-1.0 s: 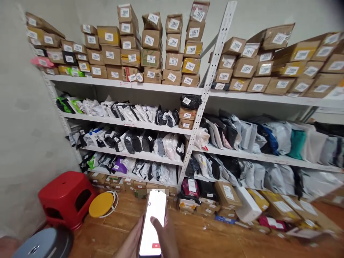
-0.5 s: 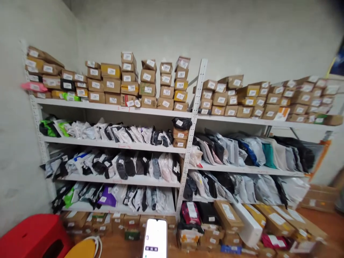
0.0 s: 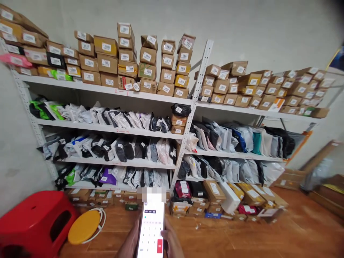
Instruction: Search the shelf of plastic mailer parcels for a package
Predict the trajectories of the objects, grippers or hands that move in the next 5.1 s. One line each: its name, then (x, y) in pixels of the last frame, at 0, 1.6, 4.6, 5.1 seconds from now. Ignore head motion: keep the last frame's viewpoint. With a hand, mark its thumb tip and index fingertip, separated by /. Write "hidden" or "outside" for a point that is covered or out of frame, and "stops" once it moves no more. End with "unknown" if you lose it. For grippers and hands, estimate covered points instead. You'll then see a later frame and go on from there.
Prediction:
smartphone: (152, 228) (153, 236) (161, 128) (162, 123)
left hand: (144, 221)/(157, 218) (140, 232)/(152, 218) (157, 122)/(158, 121) (151, 121)/(153, 117)
right hand: (161, 233)/(157, 217) (157, 241)/(156, 219) (161, 126)/(158, 126) (158, 123)/(160, 122)

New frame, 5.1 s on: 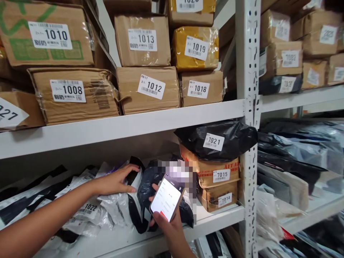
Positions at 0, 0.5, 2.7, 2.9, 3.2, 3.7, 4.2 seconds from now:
smartphone: (168, 197) (164, 204) (135, 217) (137, 217) (132, 221) (123, 195) (131, 193)
gray-white plastic mailer parcel: (132, 197) (125, 199) (128, 189) (129, 186) (127, 186) (127, 190) hidden
white plastic mailer parcel: (113, 206) (113, 206) (113, 206) (113, 206) (113, 206) (113, 202) (113, 195)
left hand: (133, 191)/(140, 171) (125, 189)/(138, 169) (119, 194)/(123, 180) (124, 191)/(125, 180) (119, 191)/(120, 187) (122, 188)/(124, 187) (104, 184)/(113, 172)
right hand: (155, 211)/(160, 189) (156, 209)/(159, 193) (112, 238)/(130, 197) (136, 218)/(127, 197) (112, 233)/(130, 203) (102, 211)/(116, 190) (114, 205)/(126, 188)

